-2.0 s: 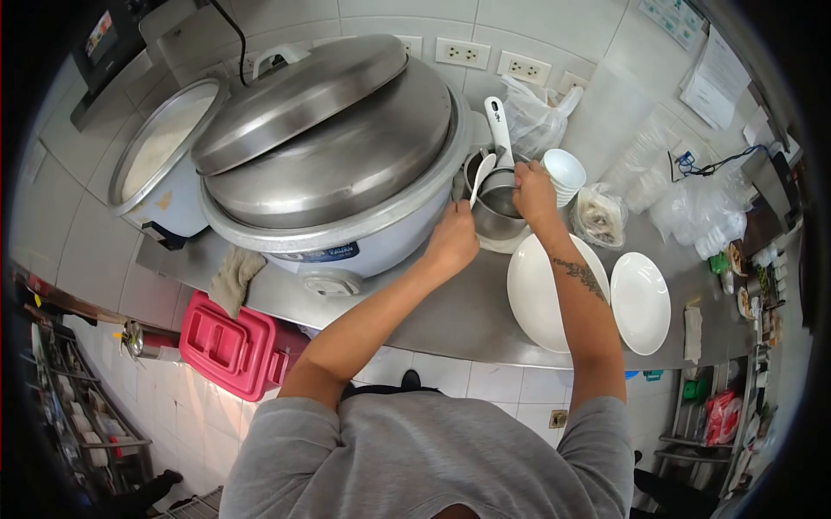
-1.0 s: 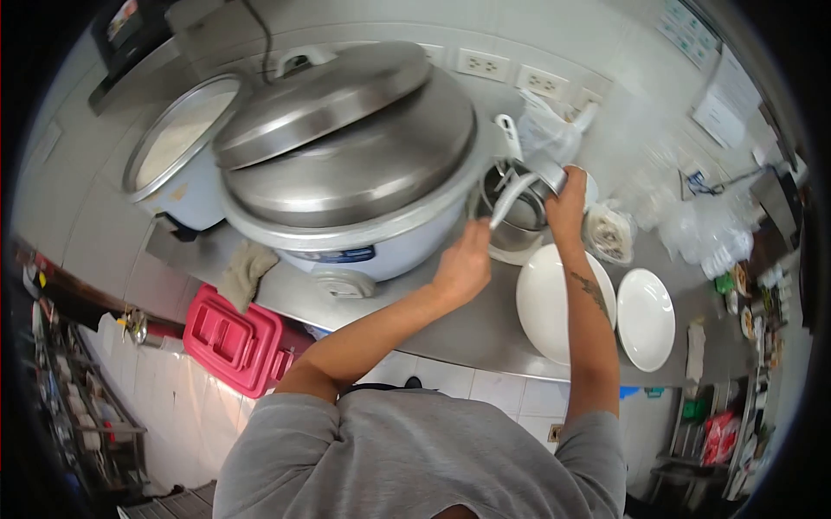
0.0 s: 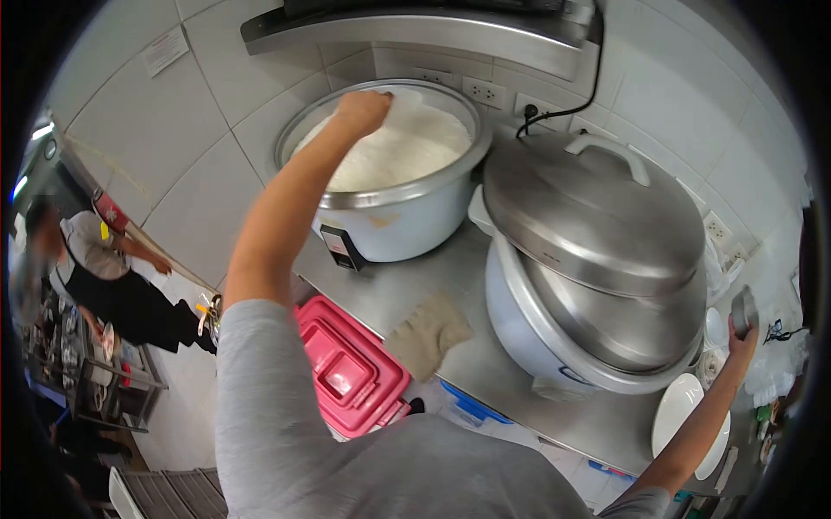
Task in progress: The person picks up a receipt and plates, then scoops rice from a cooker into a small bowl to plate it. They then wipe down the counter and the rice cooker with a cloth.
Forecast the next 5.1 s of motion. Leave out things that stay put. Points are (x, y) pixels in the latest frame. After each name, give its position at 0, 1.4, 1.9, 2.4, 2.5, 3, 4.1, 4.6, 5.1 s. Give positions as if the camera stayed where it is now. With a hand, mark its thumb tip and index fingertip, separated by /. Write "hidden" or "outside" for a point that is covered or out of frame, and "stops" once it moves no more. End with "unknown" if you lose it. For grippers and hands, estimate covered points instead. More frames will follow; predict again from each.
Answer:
white plastic rice paddle: (400, 104) (373, 146) (324, 137) (329, 143) (330, 144) (338, 125) (355, 104) (362, 108) (329, 141)
small metal bowl: (744, 313) (408, 121) (421, 114) (407, 124) (406, 123) (420, 131) (381, 126) (390, 122) (407, 130)
left hand: (377, 111)/(383, 102) (344, 143)/(360, 136) (306, 137)/(311, 132) (317, 159)/(317, 162) (316, 142)/(317, 145) (325, 117)/(327, 114) (325, 140)/(342, 103) (326, 146)/(342, 115) (314, 143)/(314, 140)
right hand: (753, 314)/(749, 311) (464, 114)/(435, 102) (472, 101)/(443, 91) (435, 98)/(436, 96) (432, 98)/(436, 96) (436, 104)/(454, 108) (403, 94)/(397, 102) (416, 95)/(406, 97) (434, 101)/(427, 104)

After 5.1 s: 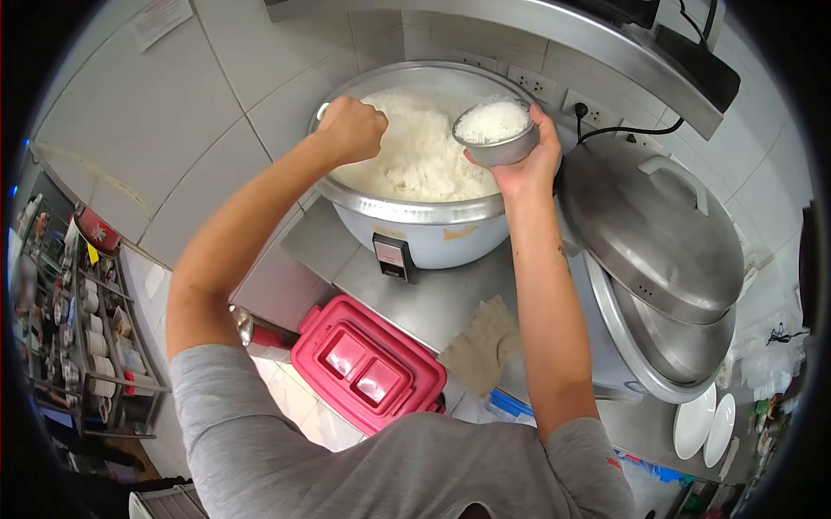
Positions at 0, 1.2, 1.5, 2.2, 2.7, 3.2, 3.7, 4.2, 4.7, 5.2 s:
white plastic rice paddle: (384, 132) (443, 110) (451, 107) (455, 98) (376, 94) (428, 91) (459, 128) (430, 166) (628, 492) (687, 478)
small metal bowl: (495, 131) (469, 126) (470, 124) (473, 123) (472, 126) (459, 129) (473, 139) (530, 257) (649, 498) (681, 475)
left hand: (367, 135)/(363, 130) (404, 139)/(427, 103) (396, 140)/(437, 102) (395, 124)/(442, 93) (348, 129)/(378, 91) (398, 129)/(411, 102) (378, 160)/(442, 130) (355, 264)/(367, 167) (577, 512)/(628, 501) (672, 485)/(683, 476)
right hand: (537, 106)/(514, 103) (502, 89)/(477, 91) (505, 93)/(477, 95) (514, 96)/(483, 93) (519, 103)/(486, 96) (509, 98)/(473, 98) (516, 108)/(476, 109) (599, 226)/(531, 191) (675, 476)/(663, 458) (693, 473)/(690, 455)

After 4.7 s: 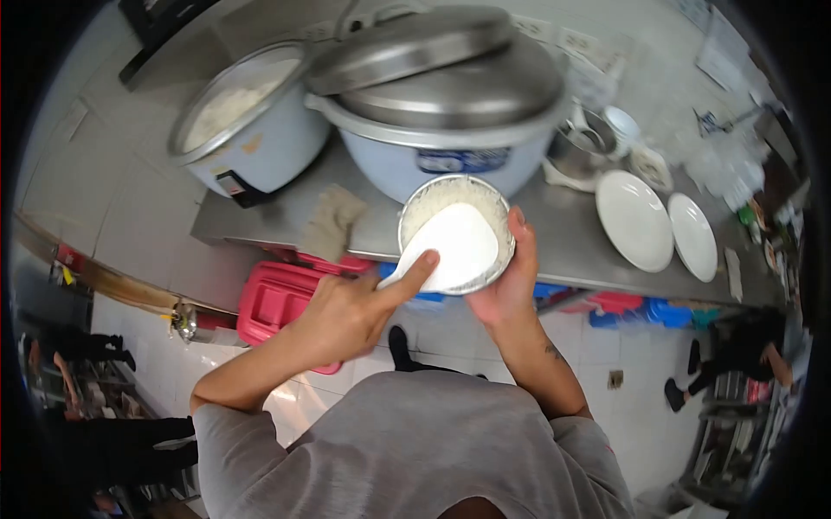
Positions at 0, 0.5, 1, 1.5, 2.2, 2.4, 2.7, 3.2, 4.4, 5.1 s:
white plastic rice paddle: (441, 250) (629, 257) (638, 200) (647, 178) (645, 202) (646, 207) (645, 205) (611, 194) (609, 180) (597, 186)
small metal bowl: (456, 234) (604, 259) (627, 231) (642, 222) (636, 231) stops
small metal bowl: hidden (588, 145) (588, 145) (588, 145) (588, 145) (588, 145) (588, 145) (588, 145) (588, 145) (604, 123)
left hand: (389, 300)/(432, 253) (605, 270)/(620, 256) (618, 213)/(630, 200) (636, 183)/(634, 172) (642, 219)/(631, 208) (640, 223)/(629, 210) (640, 223)/(628, 208) (605, 218)/(602, 197) (614, 202)/(601, 198) (599, 212)/(590, 207)
right hand: (519, 209)/(472, 193) (649, 259)/(628, 239) (664, 225)/(642, 208) (669, 207)/(655, 197) (655, 246)/(655, 226) (652, 244)/(653, 224) (652, 244)/(652, 226) (645, 221)/(639, 206) (607, 137)/(605, 127) (613, 127)/(608, 108)

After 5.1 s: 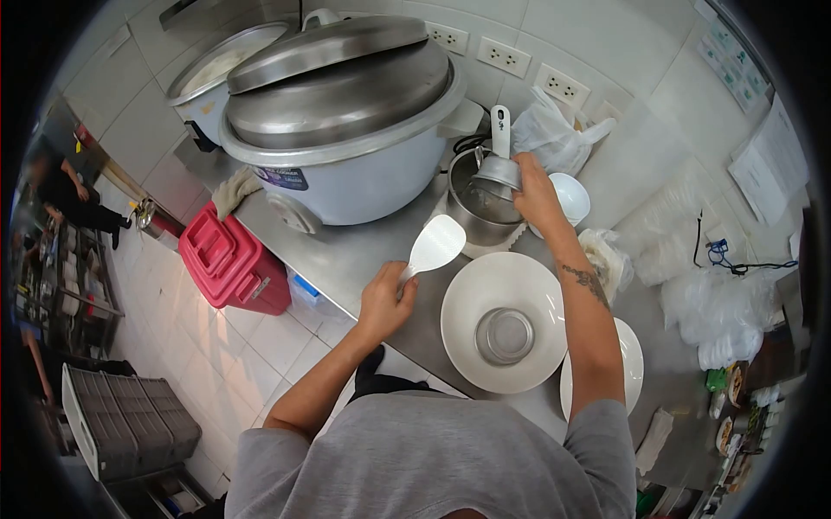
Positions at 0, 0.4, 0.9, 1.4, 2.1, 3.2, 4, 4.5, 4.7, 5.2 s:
white plastic rice paddle: (432, 248) (434, 239) (279, 249) (221, 200) (215, 71) (197, 67) (210, 51) (202, 57) (205, 66) (189, 89)
small metal bowl: (497, 178) (496, 174) (474, 178) (483, 161) (551, 157) (170, 78) (205, 48) (205, 50) stops
left hand: (414, 278)/(407, 268) (410, 274)/(407, 262) (267, 279)/(264, 269) (210, 223)/(214, 221) (203, 74)/(209, 69) (188, 68)/(191, 65) (200, 55)/(204, 50) (192, 65)/(197, 62) (195, 72)/(196, 74) (189, 88)/(187, 92)
right hand: (519, 189)/(516, 162) (519, 195)/(514, 165) (493, 191)/(493, 164) (493, 175)/(494, 143) (555, 168)/(578, 180) (167, 67)/(181, 66) (208, 32)/(220, 35) (208, 34)/(221, 34) (204, 34)/(218, 32) (197, 38)/(220, 35)

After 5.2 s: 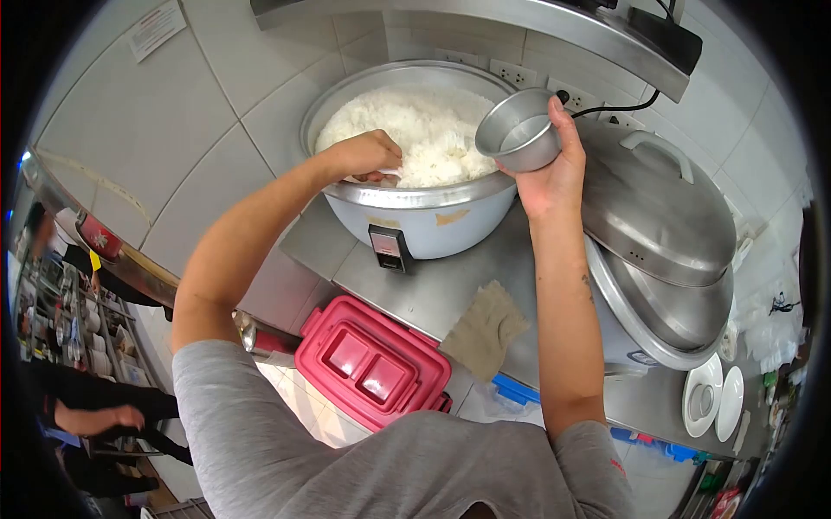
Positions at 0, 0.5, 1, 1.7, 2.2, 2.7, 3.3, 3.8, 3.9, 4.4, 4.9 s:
white plastic rice paddle: (393, 170) (427, 88) (457, 155) (418, 166) (414, 172) (403, 126) (437, 107) (393, 160) (397, 166) (391, 89) (429, 100)
small metal bowl: (519, 130) (449, 107) (523, 101) (515, 122) (526, 120) (516, 119) (467, 117) (491, 115) (496, 115) (498, 109) (451, 111)
left hand: (394, 167)/(386, 174) (386, 114)/(397, 96) (434, 151)/(421, 141) (389, 160)/(382, 162) (393, 167)/(383, 170) (378, 127)/(373, 136) (400, 149)/(436, 111) (357, 152)/(356, 151) (364, 161)/(359, 161) (371, 105)/(372, 115) (382, 141)/(407, 108)
right hand: (558, 103)/(546, 102) (479, 68)/(465, 77) (565, 78)/(543, 74) (561, 96)/(531, 91) (568, 99)/(543, 92) (555, 96)/(533, 91) (498, 85)/(480, 86) (528, 91)/(505, 83) (535, 93)/(510, 83) (547, 103)/(516, 83) (487, 79)/(464, 77)

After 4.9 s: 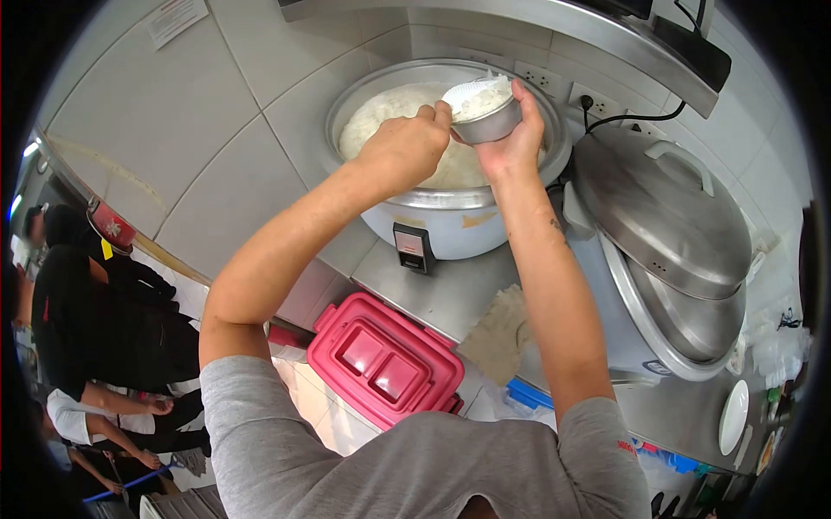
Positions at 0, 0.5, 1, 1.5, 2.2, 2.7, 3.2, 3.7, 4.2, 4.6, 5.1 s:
white plastic rice paddle: (462, 100) (443, 72) (444, 125) (501, 119) (665, 442) (724, 474) (727, 443) (746, 422) (751, 417) (752, 430) (756, 406)
small metal bowl: (484, 113) (473, 110) (508, 100) (517, 127) (644, 415) (697, 480) (724, 439) (739, 421) (745, 419) stops
left hand: (414, 139)/(439, 107) (387, 99)/(406, 70) (444, 146)/(456, 140) (471, 170)/(479, 133) (595, 468)/(656, 442) (704, 479)/(719, 470) (713, 444)/(725, 444) (739, 421)/(746, 418) (743, 424)/(750, 417) (744, 432)/(752, 430) (752, 419)/(754, 403)
right hand: (523, 83)/(497, 79) (519, 86)/(483, 82) (541, 94)/(546, 84) (562, 124)/(545, 101) (688, 409)/(667, 380) (713, 485)/(712, 463) (734, 446)/(734, 429) (748, 427)/(746, 414) (753, 420)/(751, 412) (755, 422)/(750, 416) (746, 429)/(753, 413)

